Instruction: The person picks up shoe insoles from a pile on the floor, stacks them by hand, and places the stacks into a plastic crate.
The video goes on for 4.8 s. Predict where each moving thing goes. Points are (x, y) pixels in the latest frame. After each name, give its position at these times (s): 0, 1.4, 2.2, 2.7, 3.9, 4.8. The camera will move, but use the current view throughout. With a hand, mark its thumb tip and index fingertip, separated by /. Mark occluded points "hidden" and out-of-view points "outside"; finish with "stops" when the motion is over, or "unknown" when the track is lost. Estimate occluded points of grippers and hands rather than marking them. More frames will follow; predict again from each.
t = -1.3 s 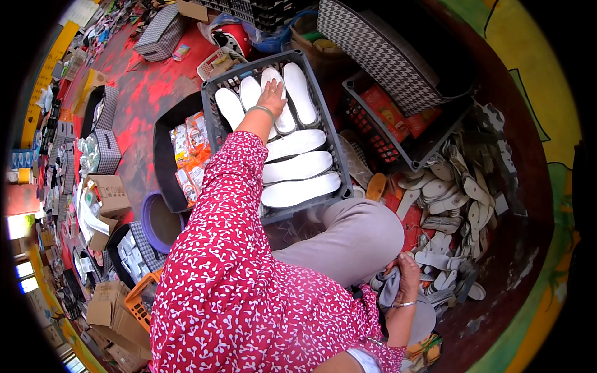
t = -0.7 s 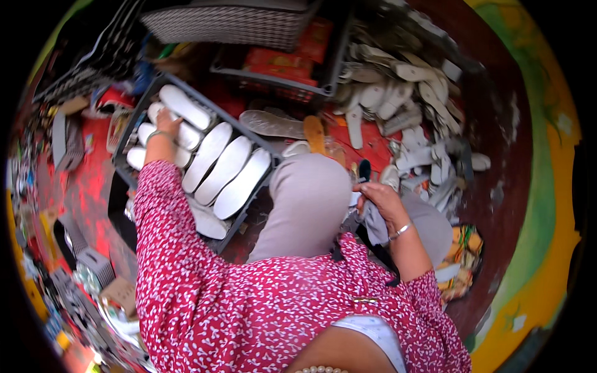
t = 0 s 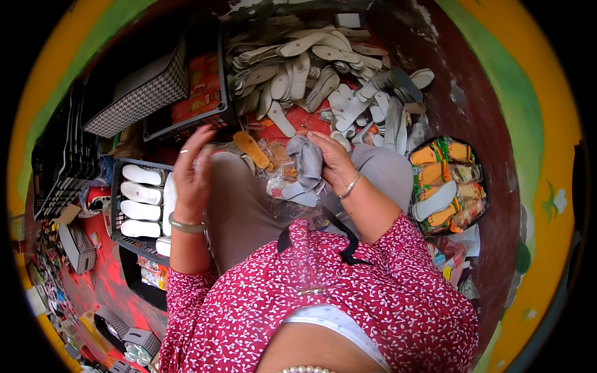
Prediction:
stack of white insoles: (435, 200) (435, 200) (444, 198) (437, 203) (272, 80) (280, 81)
grey cloth rag: (305, 160) (447, 231) (423, 216) (435, 231) (306, 152) (312, 159)
left hand: (209, 149)/(211, 131) (329, 102)/(331, 97) (326, 110)/(323, 106) (326, 110)/(322, 107) (274, 96)/(285, 80) (277, 97)/(289, 83)
right hand: (310, 134)/(299, 133) (453, 209)/(451, 207) (429, 197)/(430, 202) (442, 211)/(438, 212) (279, 124)/(279, 109) (286, 131)/(289, 117)

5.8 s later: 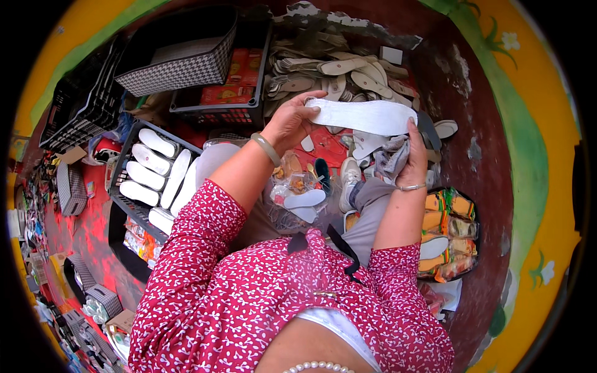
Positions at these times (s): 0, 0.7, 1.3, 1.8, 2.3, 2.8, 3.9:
stack of white insoles: (362, 116) (355, 110) (354, 108) (351, 108) (372, 98) (309, 96) (291, 95)
grey cloth rag: (393, 159) (392, 159) (391, 160) (391, 158) (398, 156) (352, 165) (335, 168)
left hand: (319, 108)/(326, 94) (312, 100)/(319, 87) (309, 91)/(316, 81) (291, 77)/(303, 79) (281, 80)/(285, 83) (299, 87)/(303, 75) (298, 86)/(301, 72)
right hand: (412, 121)/(397, 119) (407, 120)/(400, 119) (405, 120)/(397, 116) (401, 122)/(396, 121) (416, 123)/(408, 118) (352, 126)/(343, 131) (334, 129)/(324, 126)

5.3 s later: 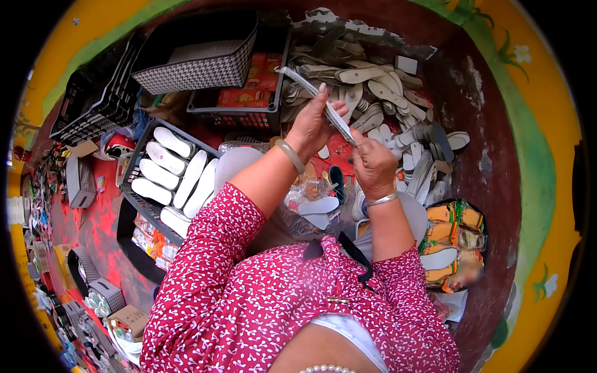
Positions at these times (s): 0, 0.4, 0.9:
left hand: (322, 89)/(330, 95) (313, 91)/(328, 86) (311, 84)/(315, 73)
right hand: (354, 149)/(353, 128) (350, 152)/(345, 132) (363, 137)/(345, 137)

